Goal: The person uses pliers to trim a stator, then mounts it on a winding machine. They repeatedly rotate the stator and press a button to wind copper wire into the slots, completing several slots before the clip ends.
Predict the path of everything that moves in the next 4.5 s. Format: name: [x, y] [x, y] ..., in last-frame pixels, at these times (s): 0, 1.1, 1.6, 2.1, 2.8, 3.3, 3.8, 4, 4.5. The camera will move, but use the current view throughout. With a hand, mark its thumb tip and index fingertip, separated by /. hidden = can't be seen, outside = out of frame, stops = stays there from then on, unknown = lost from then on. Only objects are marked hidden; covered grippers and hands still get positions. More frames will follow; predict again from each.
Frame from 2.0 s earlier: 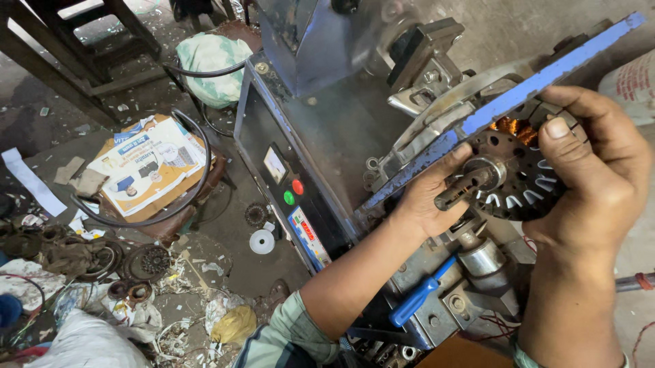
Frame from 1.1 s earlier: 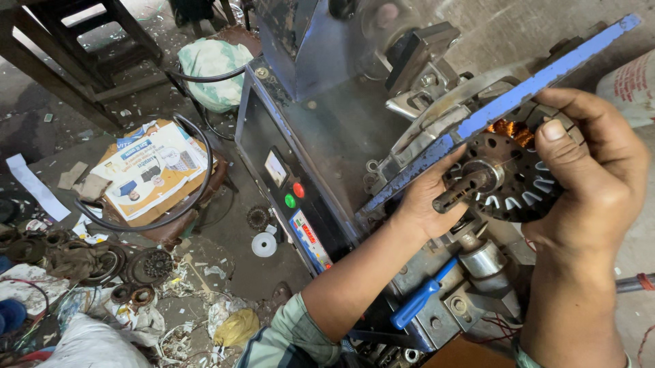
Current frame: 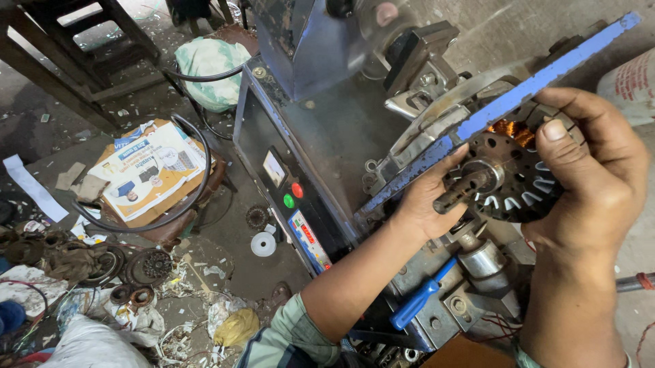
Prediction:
round stator with shaft and copper coils: [507, 169] [504, 169] [490, 172] [492, 165] [498, 172] [493, 160] [489, 156] stops
metal winding arm with counterweight: [382, 27] [382, 27] [382, 27] [382, 27] [395, 33] [395, 21] [376, 34] stops
left hand: [456, 150]/[473, 144] [456, 148]/[473, 144] [286, 187]/[291, 172] [336, 33]/outside [352, 11]/outside outside [328, 29]/[349, 34] [350, 76]/[338, 65] [474, 194]/[442, 123]
right hand: [550, 122]/[551, 94] [551, 126]/[548, 95] [540, 129]/[538, 99] [540, 126]/[535, 95] [545, 133]/[534, 103] [536, 117]/[528, 91] [531, 111]/[521, 86] [525, 113]/[517, 88] [511, 116]/[505, 85]

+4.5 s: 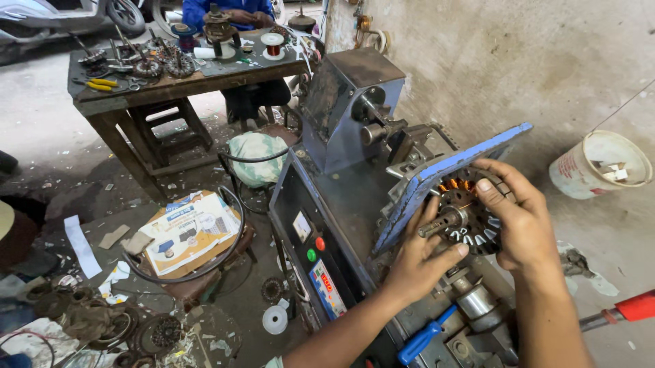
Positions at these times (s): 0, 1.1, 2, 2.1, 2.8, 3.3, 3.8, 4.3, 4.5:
round stator with shaft and copper coils: [470, 214] [478, 252] [488, 235] [487, 233] [489, 223] [486, 221] [477, 217] [472, 217] [471, 216]
left hand: [463, 245]/[435, 192] [454, 264]/[456, 228] [471, 224]/[475, 210] [469, 222]/[474, 210] [466, 214]/[477, 214] [463, 212]/[473, 209] [416, 265]/[422, 251] [309, 252]/[302, 238] [304, 244]/[300, 232]
right hand: [480, 185]/[475, 165] [519, 257]/[517, 238] [527, 216]/[520, 195] [525, 214]/[519, 193] [512, 196]/[506, 175] [500, 192]/[499, 170] [497, 191]/[497, 169] [474, 192]/[473, 173] [485, 189]/[487, 169]

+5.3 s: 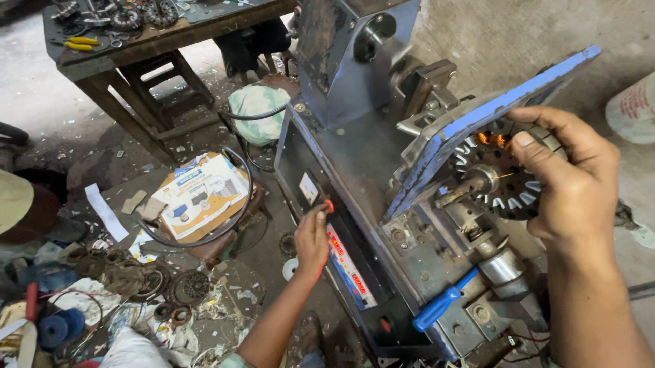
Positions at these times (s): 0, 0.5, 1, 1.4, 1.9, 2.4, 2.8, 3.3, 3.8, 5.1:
round stator with shaft and copper coils: [499, 174] [499, 171] [504, 170] [506, 175] [516, 177] [514, 176] [514, 178] stops
left hand: [317, 211]/[322, 204] [325, 213]/[325, 205] [453, 181]/[460, 161] [460, 160]/[493, 152] [474, 164]/[492, 151] [474, 162]/[490, 152] [473, 165]/[493, 152] [476, 165]/[492, 157] [471, 166]/[484, 156] [475, 167]/[491, 160]
right hand: [518, 141]/[519, 118] [524, 138]/[523, 112] [526, 134]/[525, 111] [532, 136]/[530, 113] [540, 137]/[540, 113] [538, 134]/[534, 112] [536, 134]/[536, 113] [541, 134]/[540, 113] stops

